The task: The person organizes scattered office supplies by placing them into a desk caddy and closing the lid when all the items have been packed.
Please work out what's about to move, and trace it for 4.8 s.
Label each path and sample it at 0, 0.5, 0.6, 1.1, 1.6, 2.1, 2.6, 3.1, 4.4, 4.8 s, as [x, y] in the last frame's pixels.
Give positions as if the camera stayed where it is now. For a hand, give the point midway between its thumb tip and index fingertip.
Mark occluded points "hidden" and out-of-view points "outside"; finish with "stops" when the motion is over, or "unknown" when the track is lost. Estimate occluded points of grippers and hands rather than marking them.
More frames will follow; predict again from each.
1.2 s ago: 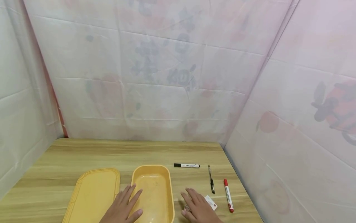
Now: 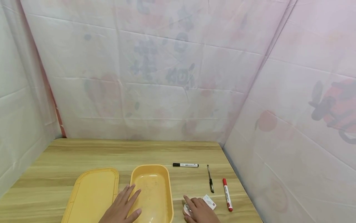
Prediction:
pink and white pencil sharpener: [189, 211] [188, 210] [188, 210] [187, 209] [185, 198] [180, 193] [171, 192] [163, 192] [149, 198] [148, 201]
right hand: [186, 210] [186, 213] [186, 214] [187, 213] [185, 198] [179, 194] [169, 193] [161, 193] [148, 200] [149, 205]

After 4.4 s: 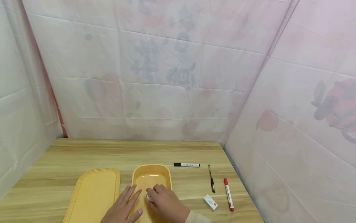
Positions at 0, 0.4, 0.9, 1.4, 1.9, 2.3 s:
right hand: [149, 200] [151, 205] [150, 206] [148, 202] [151, 192] [158, 188]

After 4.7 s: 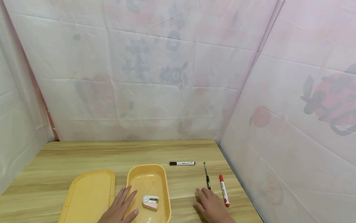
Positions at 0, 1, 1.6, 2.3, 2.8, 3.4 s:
right hand: [199, 200] [202, 204] [202, 203] [198, 201] [193, 196] [184, 193]

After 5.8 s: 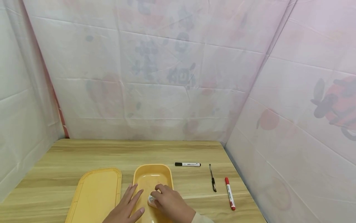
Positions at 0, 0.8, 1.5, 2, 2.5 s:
right hand: [155, 202] [155, 203] [160, 196] [162, 191] [165, 187]

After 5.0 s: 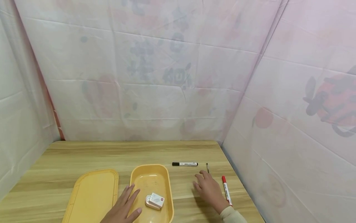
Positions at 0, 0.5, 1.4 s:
right hand: [198, 181] [202, 180] [208, 178]

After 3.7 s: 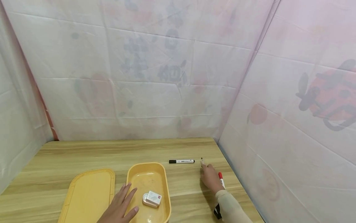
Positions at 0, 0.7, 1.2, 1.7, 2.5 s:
thin black gel pen: [203, 163] [201, 162] [198, 161] [191, 158] [174, 156]
right hand: [205, 171] [202, 170] [200, 169] [193, 166] [177, 165]

